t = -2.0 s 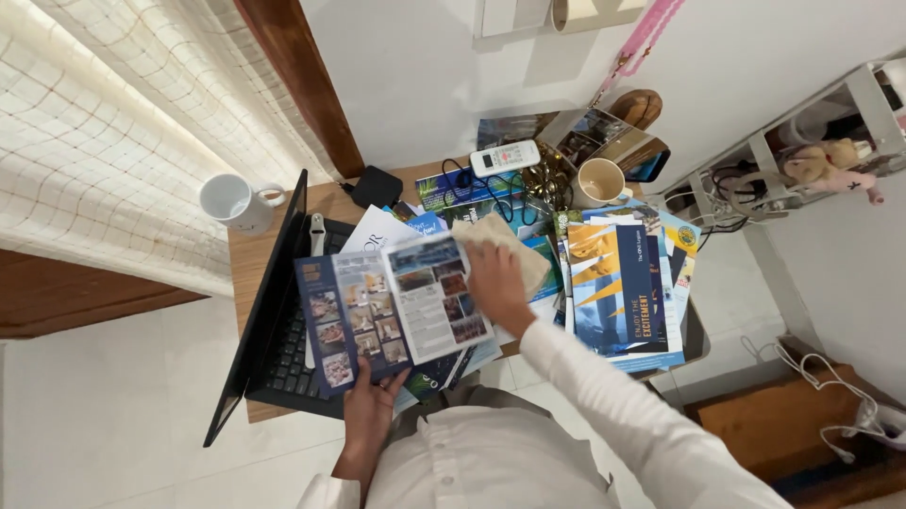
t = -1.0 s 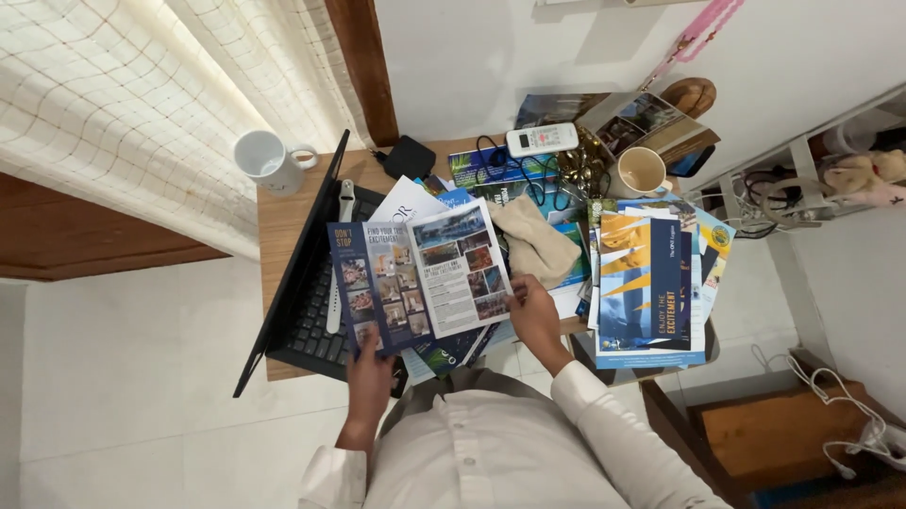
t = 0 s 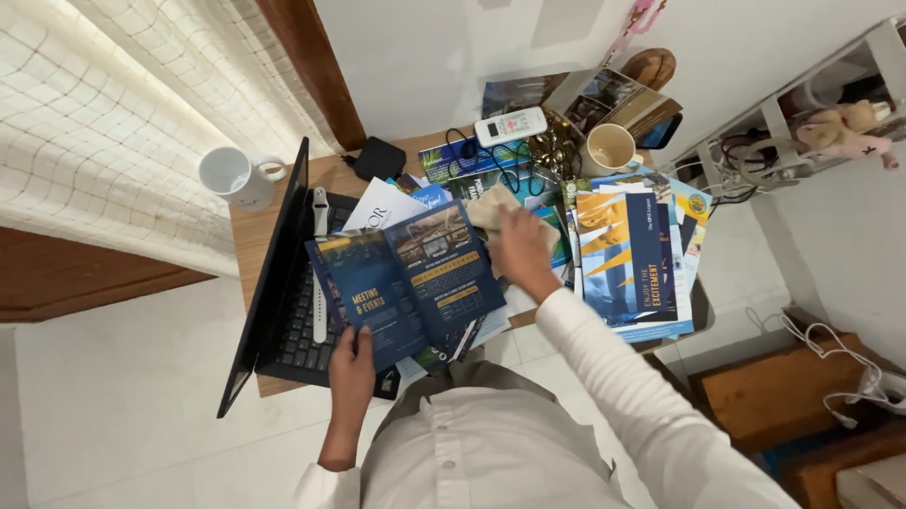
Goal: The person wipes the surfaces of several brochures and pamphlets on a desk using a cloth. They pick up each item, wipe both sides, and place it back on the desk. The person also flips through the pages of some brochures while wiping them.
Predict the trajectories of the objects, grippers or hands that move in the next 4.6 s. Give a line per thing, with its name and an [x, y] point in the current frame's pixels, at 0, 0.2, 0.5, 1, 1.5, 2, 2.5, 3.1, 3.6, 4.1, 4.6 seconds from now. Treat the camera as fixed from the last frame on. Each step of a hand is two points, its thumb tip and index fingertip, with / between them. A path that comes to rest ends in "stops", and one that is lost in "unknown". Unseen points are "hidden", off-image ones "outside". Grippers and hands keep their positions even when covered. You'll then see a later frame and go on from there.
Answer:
beige cloth: [495, 215] [495, 219] [486, 206] [368, 296] [441, 245] [414, 267] [364, 334] [410, 261] [445, 241] [467, 254] [513, 222]
dark blue and orange brochure: [405, 284] [403, 285] [406, 280] [419, 276] [411, 294] [412, 298] [417, 288] [422, 300] [408, 291] [398, 284] [393, 301]
left hand: [366, 328]/[353, 326] [365, 327]/[351, 321] [359, 325]/[312, 303] [358, 339]/[346, 321] [353, 337]/[349, 319] [348, 348]/[344, 328] [395, 372]/[375, 338] [362, 345]/[363, 324] [354, 342]/[351, 321] [341, 344]/[341, 323] [334, 360]/[328, 341]
right hand: [491, 245]/[501, 206] [498, 244]/[497, 209] [489, 223]/[494, 187] [388, 309]/[360, 286] [440, 235]/[433, 203] [413, 294]/[404, 253] [379, 353]/[347, 328] [423, 264]/[401, 232] [451, 247]/[440, 229] [462, 286]/[453, 250] [449, 293]/[475, 257]

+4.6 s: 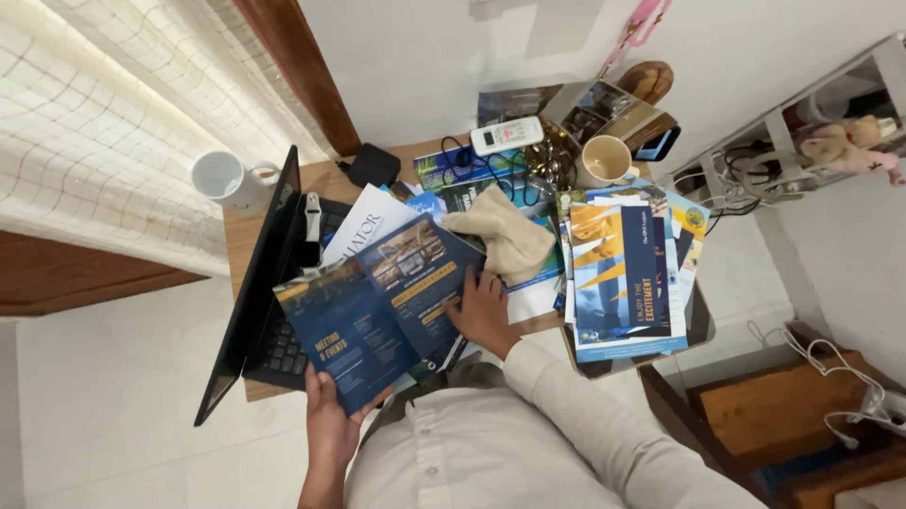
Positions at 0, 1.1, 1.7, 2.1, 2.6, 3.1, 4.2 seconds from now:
beige cloth: [505, 233] [505, 233] [489, 225] [377, 307] [420, 241] [362, 348] [412, 238]
dark blue and orange brochure: [384, 308] [396, 299] [402, 300] [412, 299] [403, 301] [403, 275] [399, 304]
left hand: [319, 369]/[316, 348] [351, 345]/[342, 324] [355, 349]/[351, 330] [356, 355]/[328, 320] [357, 355]/[334, 327] [361, 352]/[341, 321] [350, 361]/[328, 334]
right hand: [442, 301]/[469, 266] [412, 325]/[398, 313] [495, 239]/[491, 208] [387, 301]/[378, 267] [432, 237]/[428, 223] [371, 350]/[353, 323] [405, 247]/[415, 220]

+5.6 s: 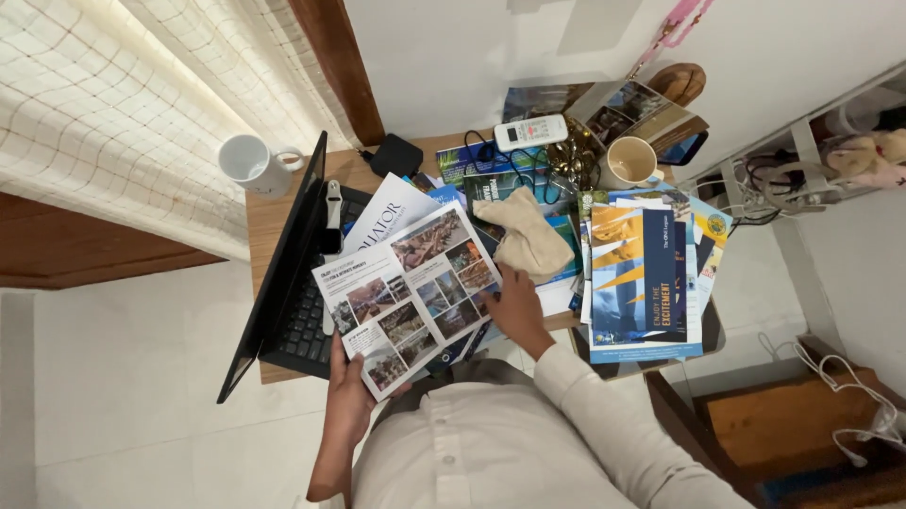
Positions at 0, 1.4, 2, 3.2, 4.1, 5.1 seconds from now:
beige cloth: [527, 233] [527, 233] [527, 233] [404, 335] [434, 253] [497, 242]
dark blue and orange brochure: [409, 298] [425, 296] [439, 292] [425, 277] [423, 304] [467, 281]
left hand: [359, 354]/[337, 328] [387, 337]/[412, 324] [396, 337]/[418, 322] [396, 321]/[396, 304] [398, 323]/[401, 310] [426, 303]/[442, 294]
right hand: [481, 292]/[499, 263] [359, 353]/[334, 312] [352, 320]/[344, 312] [413, 344]/[395, 312] [442, 253]/[436, 229] [522, 301]/[522, 260]

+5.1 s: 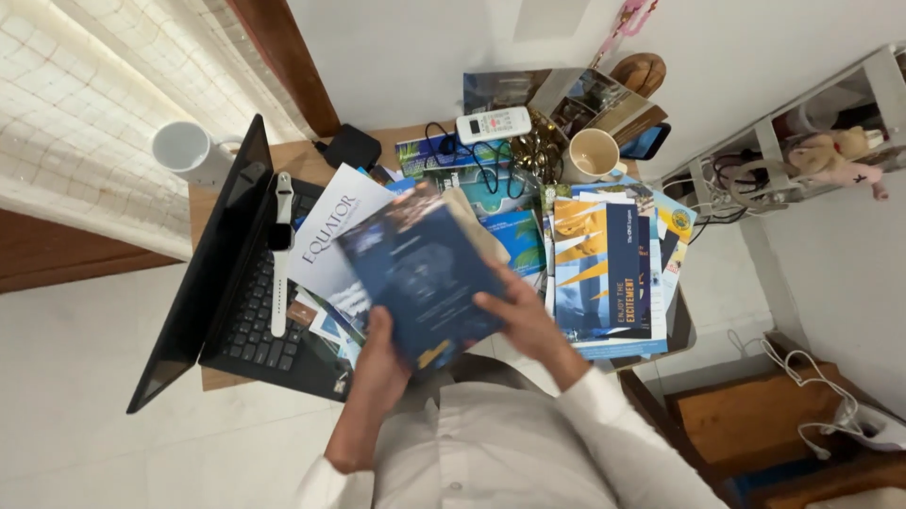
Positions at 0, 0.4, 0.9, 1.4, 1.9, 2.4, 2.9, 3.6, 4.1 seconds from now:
beige cloth: [474, 226] [474, 226] [474, 226] [451, 254] [433, 269] [420, 207] [403, 232] [399, 323] [468, 300]
dark blue and orange brochure: [422, 277] [598, 257] [592, 263] stops
Equator boat brochure: [344, 243] [344, 243] [332, 288] [368, 283] [390, 301] [398, 300] [411, 275] [396, 232] [397, 239]
left hand: [375, 300]/[397, 291] [389, 328]/[369, 307] [380, 309]/[323, 302] [375, 309]/[319, 303] [375, 305]/[353, 290] [377, 312]/[368, 290] [350, 285]/[367, 274] [359, 269]/[344, 262] [444, 316]/[431, 274]
right hand: [475, 296]/[477, 254] [606, 283]/[607, 246] [460, 263]/[471, 225] [449, 258]/[454, 219] [433, 249]/[446, 231] [417, 223]/[414, 203] [401, 254]/[390, 231] [417, 350]/[384, 316] [474, 281]/[469, 257]

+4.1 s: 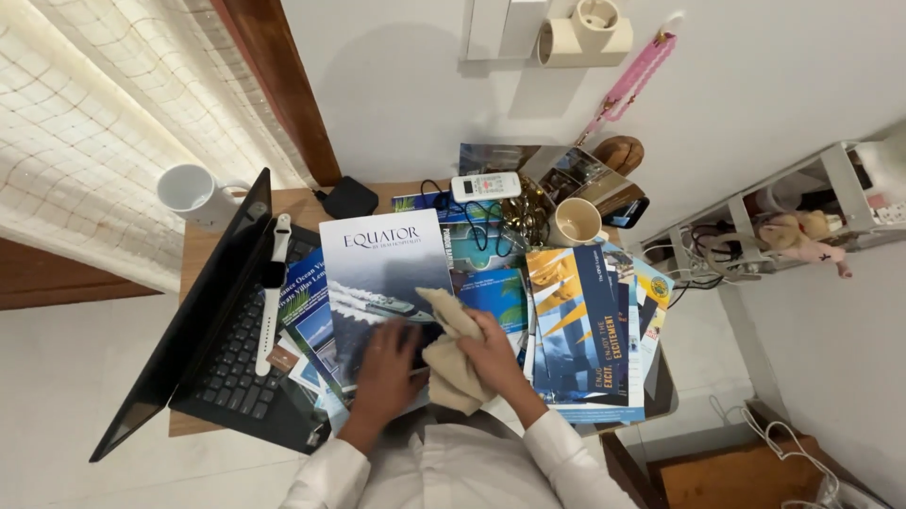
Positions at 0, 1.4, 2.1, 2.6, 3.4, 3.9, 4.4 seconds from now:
beige cloth: [453, 356] [307, 394] [322, 422] [394, 435] [437, 306] [441, 283] [371, 275]
Equator boat brochure: [389, 300] [343, 339] [375, 348] stops
left hand: [428, 370]/[418, 326] [277, 436]/[249, 419] [278, 454]/[263, 445] [290, 441]/[263, 430] [292, 440]/[259, 425] [283, 441]/[254, 426] [281, 438]/[259, 424]
right hand: [460, 337]/[456, 312] [323, 431]/[306, 394] [338, 422]/[316, 434] [423, 450]/[394, 441] [441, 322]/[414, 277] [448, 299]/[425, 277] [367, 301]/[364, 275]

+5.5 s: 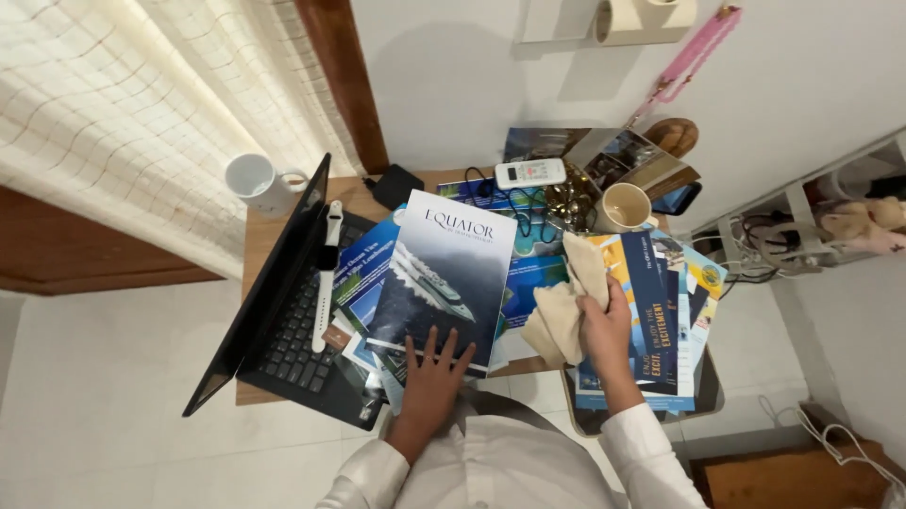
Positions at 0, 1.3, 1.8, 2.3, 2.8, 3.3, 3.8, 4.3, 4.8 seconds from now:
beige cloth: [566, 304] [377, 347] [370, 343] [412, 329] [457, 285] [488, 275] [504, 286] stops
Equator boat brochure: [443, 283] [440, 309] [443, 307] [432, 305] [426, 306] [398, 299] [548, 312] [639, 344] [638, 321]
left hand: [454, 376]/[473, 346] [367, 364]/[368, 350] [357, 356]/[388, 338] [361, 353]/[369, 336] [356, 353]/[360, 338] [333, 362]/[329, 332] [533, 438]/[565, 411] [439, 384]/[440, 352] [435, 397]/[423, 352]
right hand: [583, 299]/[591, 274] [395, 369]/[370, 357] [397, 367]/[367, 352] [425, 346]/[411, 318] [461, 295]/[440, 275] [486, 284]/[479, 255] [586, 288]/[578, 258] [685, 331]/[679, 323] [678, 296]/[697, 295]

